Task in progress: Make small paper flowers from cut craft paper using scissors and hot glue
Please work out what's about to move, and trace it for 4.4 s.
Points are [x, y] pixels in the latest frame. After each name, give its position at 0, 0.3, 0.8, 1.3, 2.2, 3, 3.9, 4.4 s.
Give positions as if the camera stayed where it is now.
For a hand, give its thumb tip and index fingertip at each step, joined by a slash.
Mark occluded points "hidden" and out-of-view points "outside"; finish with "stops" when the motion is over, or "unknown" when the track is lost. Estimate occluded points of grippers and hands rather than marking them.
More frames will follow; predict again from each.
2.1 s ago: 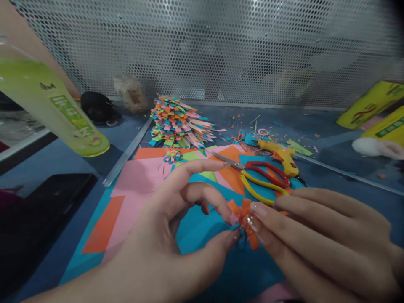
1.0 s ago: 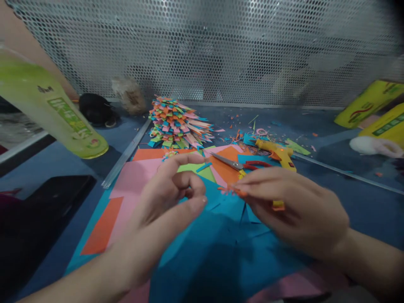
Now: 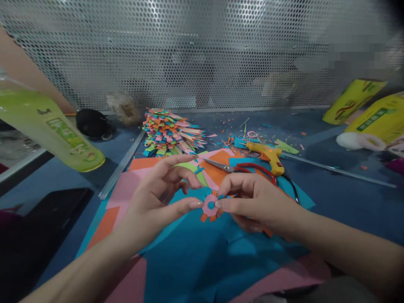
small pink paper ring flower with orange and blue petals: [211, 205] [212, 212] [213, 216] [213, 215] [212, 217] [210, 220] [209, 222] [214, 188]
left hand: [202, 199]/[198, 160] [205, 210]/[199, 161] [203, 216]/[196, 167] [203, 215]/[201, 172] [203, 213]/[202, 173] [201, 207]/[205, 160] [205, 207]/[206, 165] [197, 182]/[197, 161]
right hand: [214, 205]/[221, 201] [214, 210]/[223, 209] [215, 216]/[222, 208] [216, 215]/[221, 209] [216, 218]/[221, 210] [214, 223]/[218, 216] [213, 224]/[217, 219] [218, 191]/[224, 192]

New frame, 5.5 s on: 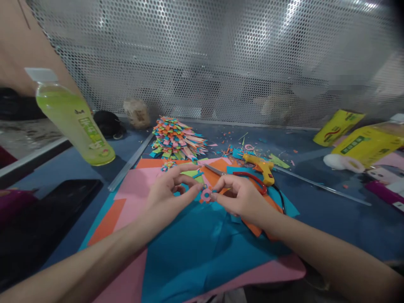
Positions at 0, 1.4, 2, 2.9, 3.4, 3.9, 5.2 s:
small pink paper ring flower with orange and blue petals: [206, 195] [207, 198] [208, 195] [213, 204] [208, 190] [212, 192] [213, 195]
left hand: [204, 182]/[198, 168] [203, 180]/[202, 165] [202, 180]/[201, 164] [205, 191]/[210, 176] [198, 188]/[195, 171] [201, 197]/[199, 184] [199, 199]/[201, 188]
right hand: [208, 196]/[216, 197] [208, 196]/[217, 197] [210, 193]/[218, 195] [233, 209]/[216, 206] [218, 200]/[220, 179] [220, 202]/[219, 184] [221, 202]/[220, 184]

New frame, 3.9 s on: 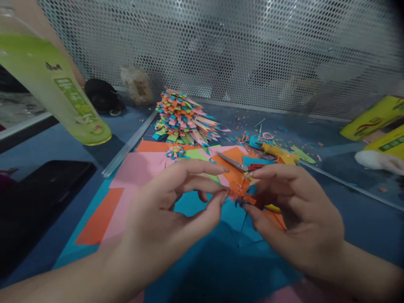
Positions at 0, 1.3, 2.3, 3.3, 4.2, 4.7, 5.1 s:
small pink paper ring flower with orange and blue petals: [240, 192] [241, 195] [240, 189] [238, 198] [237, 199] [236, 190] [231, 207]
left hand: [223, 198]/[223, 179] [219, 199]/[227, 186] [224, 186]/[217, 151] [228, 193]/[223, 154] [228, 192]/[221, 156] [224, 178]/[218, 150] [234, 190]/[224, 148]
right hand: [249, 205]/[251, 181] [248, 204]/[253, 180] [238, 197]/[243, 212] [237, 206]/[245, 220] [237, 208]/[244, 219] [234, 200]/[242, 210] [236, 217]/[236, 225]

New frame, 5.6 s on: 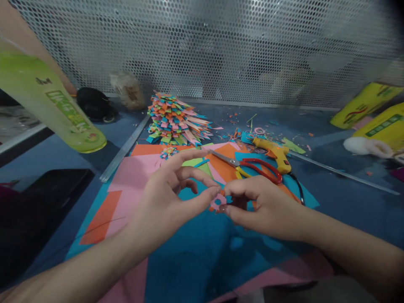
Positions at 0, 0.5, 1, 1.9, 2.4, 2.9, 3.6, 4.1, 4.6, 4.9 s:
small pink paper ring flower with orange and blue petals: [218, 202] [218, 201] [218, 195] [227, 201] [227, 203] [221, 203] [221, 204] [219, 195] [207, 169] [210, 171]
left hand: [220, 188]/[211, 152] [212, 174]/[204, 147] [210, 171]/[203, 152] [225, 201]/[219, 170] [226, 200]/[215, 166] [226, 207]/[216, 168] [225, 209]/[219, 170] [221, 190]/[220, 169] [206, 165]/[204, 171] [208, 168]/[205, 174]
right hand: [223, 208]/[225, 216] [224, 208]/[227, 217] [225, 200]/[220, 203] [239, 199]/[215, 190] [238, 198]/[213, 190] [237, 200]/[211, 192] [237, 202]/[212, 193] [236, 186]/[217, 173] [255, 155]/[276, 165] unknown

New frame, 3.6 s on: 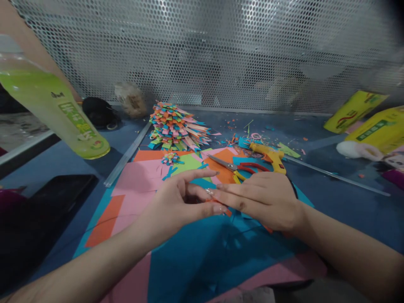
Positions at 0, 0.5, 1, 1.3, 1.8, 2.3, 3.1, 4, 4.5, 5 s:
small pink paper ring flower with orange and blue petals: [220, 205] [218, 197] [207, 173] [209, 175] [211, 174] [205, 173] [200, 173] [197, 180] stops
yellow hot glue gun: [271, 156] [271, 156] [271, 156] [271, 156] [275, 154] [285, 128] hidden [234, 159] [236, 159] [239, 159]
left hand: [224, 210]/[218, 174] [220, 192]/[219, 173] [206, 170]/[204, 175] [208, 172]/[205, 178] [209, 173]/[206, 178] [205, 172]/[203, 176] [201, 177]/[189, 184] [196, 184]/[189, 192] [196, 183]/[190, 189] [193, 180]/[188, 187]
right hand: [235, 203]/[212, 196] [234, 189]/[216, 176] [252, 160]/[272, 168] unknown

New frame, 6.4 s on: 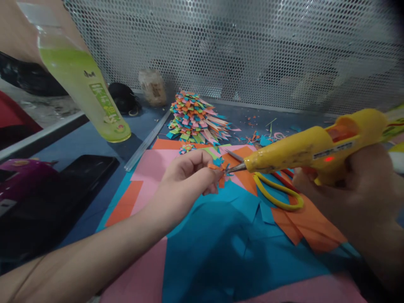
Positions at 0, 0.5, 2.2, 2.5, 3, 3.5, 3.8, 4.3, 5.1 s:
small pink paper ring flower with orange and blue petals: [222, 170] [222, 170] [224, 151] [225, 152] [241, 187] [243, 189] [257, 156] [268, 145] [262, 151]
yellow hot glue gun: [318, 149] [317, 149] hidden [291, 147] [312, 150] stops
left hand: [219, 172]/[213, 179] [219, 173]/[212, 177] [221, 157]/[216, 159] [220, 156]/[219, 158] [246, 182]/[240, 169] [242, 184]/[238, 178] [212, 156]/[209, 145] [200, 151]/[200, 132] [207, 163]/[214, 134]

